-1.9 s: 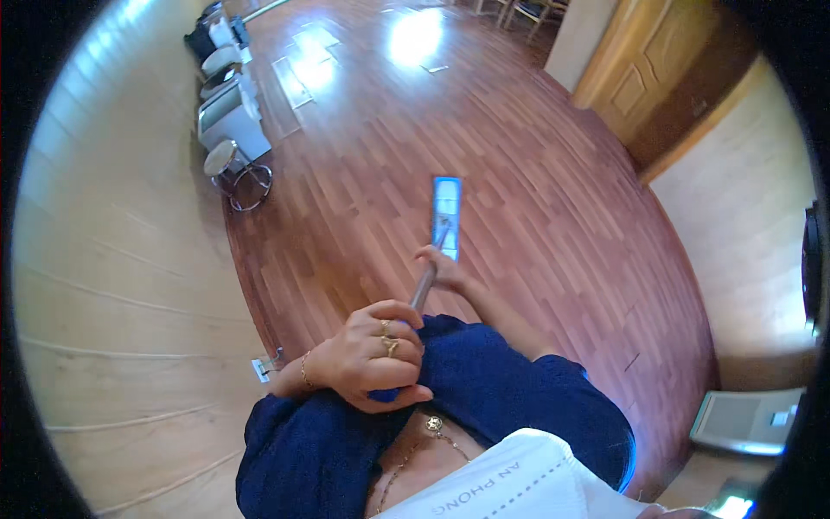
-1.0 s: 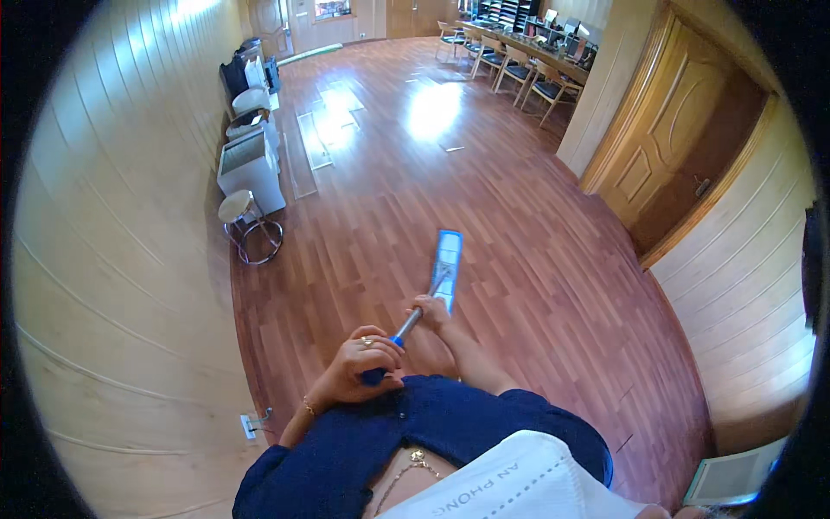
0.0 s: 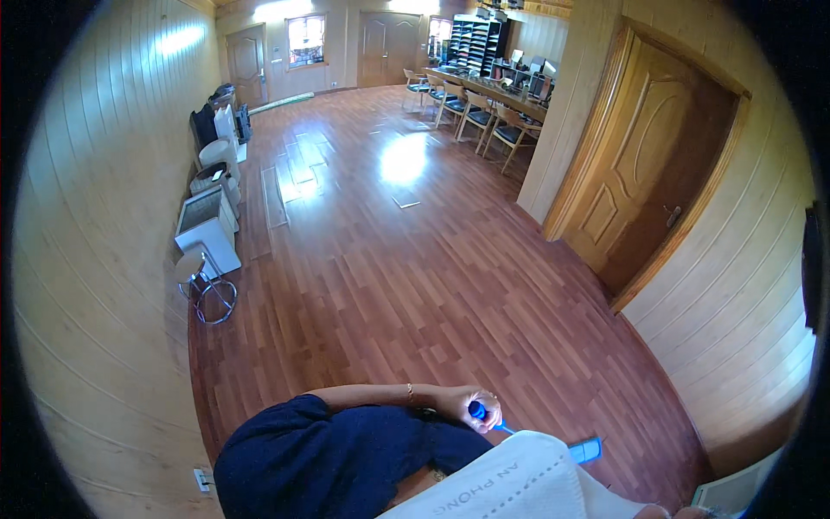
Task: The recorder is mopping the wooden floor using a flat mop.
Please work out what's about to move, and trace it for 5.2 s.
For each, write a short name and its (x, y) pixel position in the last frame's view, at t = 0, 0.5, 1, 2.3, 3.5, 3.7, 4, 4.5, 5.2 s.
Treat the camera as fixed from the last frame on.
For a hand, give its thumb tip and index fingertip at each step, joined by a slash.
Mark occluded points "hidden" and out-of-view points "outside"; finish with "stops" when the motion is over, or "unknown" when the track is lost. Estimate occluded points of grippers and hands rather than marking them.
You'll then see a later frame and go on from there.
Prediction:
blue flat mop with metal handle: (573, 453) (524, 403) (418, 327) (291, 315) (487, 307) (470, 271) (420, 235) (308, 254) (273, 317)
left hand: (484, 434)/(482, 427) (460, 405)/(455, 398) (395, 384)/(390, 381) (289, 397)/(275, 390) (386, 285)/(387, 282) (377, 271)/(376, 268) (370, 281)/(368, 275) (342, 319)/(336, 315) (274, 424)/(260, 415)
right hand: (515, 431)/(521, 437) (489, 395)/(497, 401) (397, 350)/(405, 352) (289, 357)/(294, 357) (442, 322)/(452, 332) (427, 303)/(434, 306) (391, 286)/(399, 283) (316, 314)/(314, 313) (276, 393)/(275, 389)

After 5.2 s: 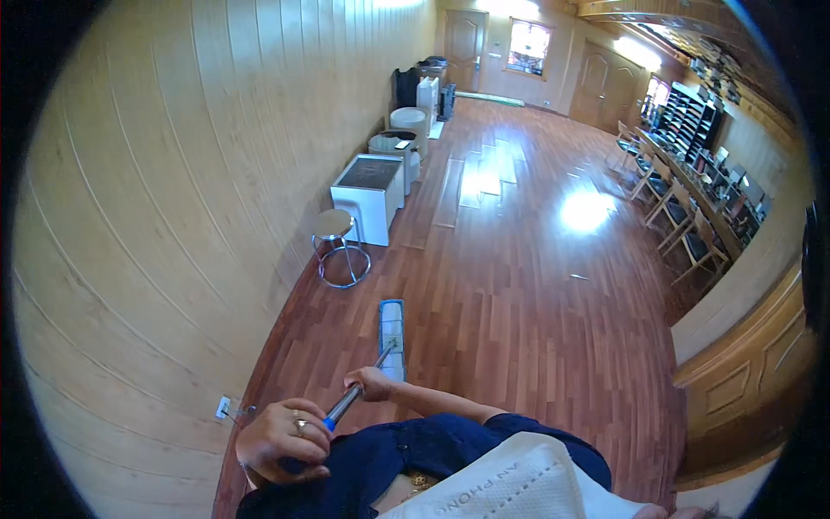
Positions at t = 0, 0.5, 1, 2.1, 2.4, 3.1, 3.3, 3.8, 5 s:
blue flat mop with metal handle: (392, 344) (465, 365) (574, 444) outside outside (619, 481) (622, 456) (600, 435) (638, 377)
left hand: (331, 475)/(322, 463) (340, 442)/(338, 431) (446, 422)/(448, 413) outside outside outside outside (553, 507)/(561, 501) (602, 452)/(604, 451)
right hand: (351, 395)/(353, 390) (411, 388)/(408, 385) (499, 414)/(497, 413) outside outside (560, 492)/(575, 484) (562, 507)/(577, 504) outside (629, 491)/(626, 493)

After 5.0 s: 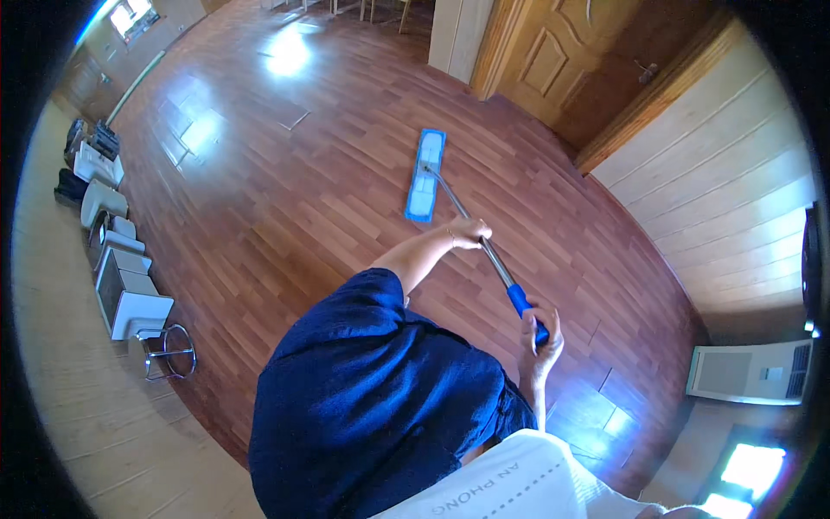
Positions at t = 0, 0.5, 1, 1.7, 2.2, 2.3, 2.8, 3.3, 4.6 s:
blue flat mop with metal handle: (427, 171) (339, 146) (285, 190) (461, 187) (593, 291) (599, 314) (571, 364) (470, 281) (270, 232)
left hand: (480, 245)/(479, 242) (396, 205)/(395, 203) (350, 231)/(342, 232) (476, 262)/(470, 256) (551, 358)/(551, 353) (550, 380)/(554, 378) (519, 455)/(525, 454) (496, 413)/(493, 402) (348, 300)/(336, 296)
right hand: (527, 316)/(528, 316) (429, 257)/(437, 248) (399, 277)/(400, 265) (500, 357)/(508, 351) (525, 438)/(538, 441) (523, 460)/(535, 463) outside outside (370, 405)/(375, 403)

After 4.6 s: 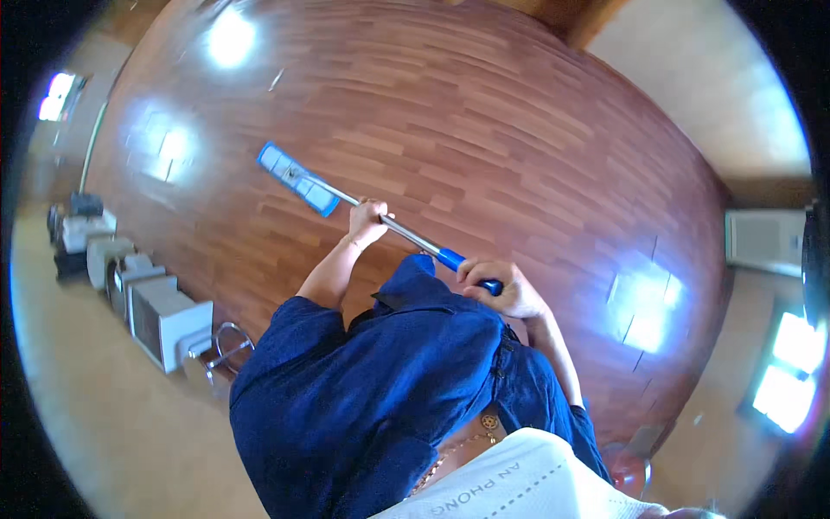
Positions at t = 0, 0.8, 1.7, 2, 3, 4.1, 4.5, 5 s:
blue flat mop with metal handle: (297, 176) (593, 244) (473, 278) (384, 259) (235, 279) (303, 377) (346, 390) (356, 357)
left hand: (393, 218)/(380, 219) (560, 347)/(555, 336) (531, 396)/(533, 392) (506, 349)/(503, 344) (333, 265)/(328, 267) (398, 315)/(384, 324) (409, 360)/(399, 333) (353, 518)/(323, 516)
right hand: (467, 296)/(472, 292) (539, 483)/(544, 471) outside (578, 517)/(588, 495) (379, 360)/(378, 358) (437, 510)/(435, 498) (416, 497)/(396, 501) (348, 368)/(342, 354)

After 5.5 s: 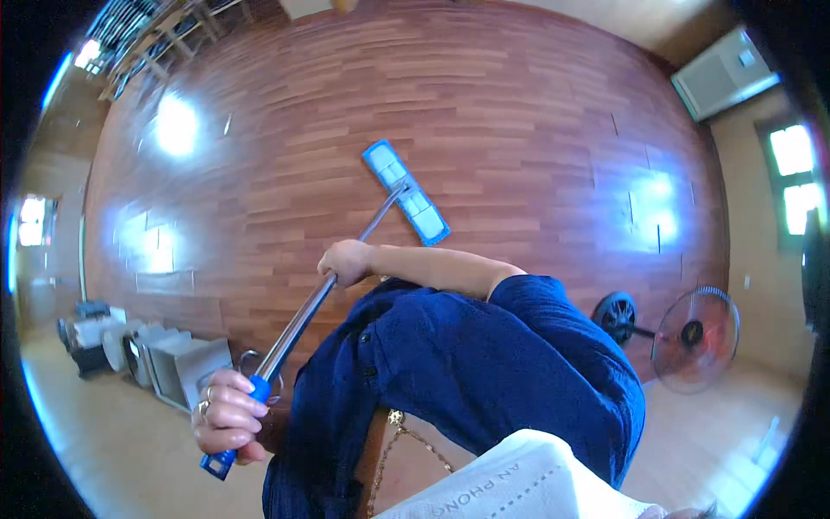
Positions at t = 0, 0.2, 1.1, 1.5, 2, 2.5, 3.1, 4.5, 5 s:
blue flat mop with metal handle: (405, 191) (480, 172) (595, 274) (585, 341) (573, 356) (565, 278) (442, 263) (376, 417) (377, 460)
left hand: (271, 459)/(247, 439) (291, 389)/(277, 359) (407, 291)/(418, 264) (457, 278)/(467, 258) (460, 306)/(472, 295) (391, 406)/(388, 377) (448, 481)/(429, 479) (469, 301)/(458, 306) (410, 344)/(405, 350)
right hand: (337, 286)/(335, 282) (381, 235)/(380, 230) (496, 245)/(501, 250) (515, 284)/(517, 292) (508, 305)/(509, 313) (461, 283)/(471, 284) (418, 307)/(425, 299) (632, 473)/(616, 467) (520, 442)/(492, 425)

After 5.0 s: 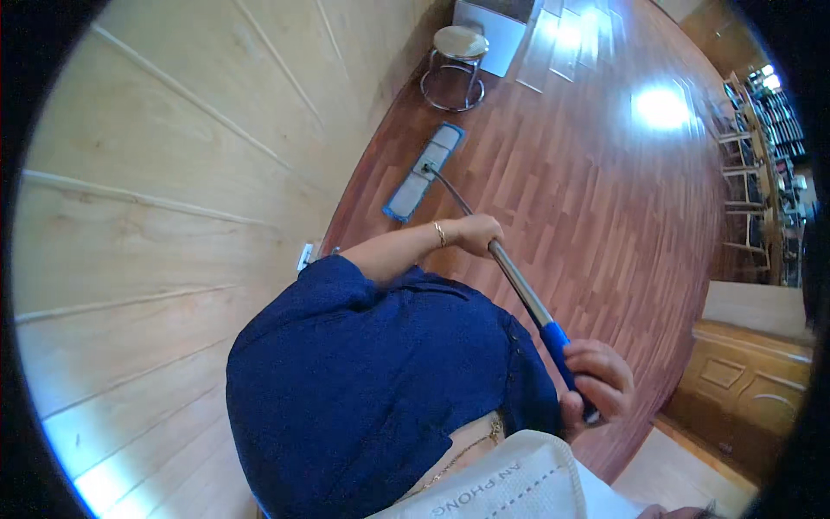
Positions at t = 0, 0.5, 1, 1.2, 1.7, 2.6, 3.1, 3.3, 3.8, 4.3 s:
blue flat mop with metal handle: (425, 170) (379, 201) (363, 216) (378, 178) (419, 135) (519, 168) (554, 131) (565, 115) (591, 91) (619, 109)
left hand: (492, 259)/(487, 250) (468, 264)/(462, 256) (467, 266)/(449, 266) (466, 235)/(454, 234) (477, 235)/(466, 226) (505, 311)/(509, 306) (538, 230)/(541, 221) (550, 204)/(547, 196) (560, 155)/(570, 136) (576, 177)/(589, 171)
right hand: (556, 405)/(582, 381) (566, 412)/(583, 375) (566, 432)/(582, 403) (525, 381)/(556, 367) (485, 357)/(508, 361) (501, 481)/(499, 472) (580, 317)/(578, 324) (585, 252)/(584, 264) (578, 157)/(582, 152) (595, 189)/(601, 185)

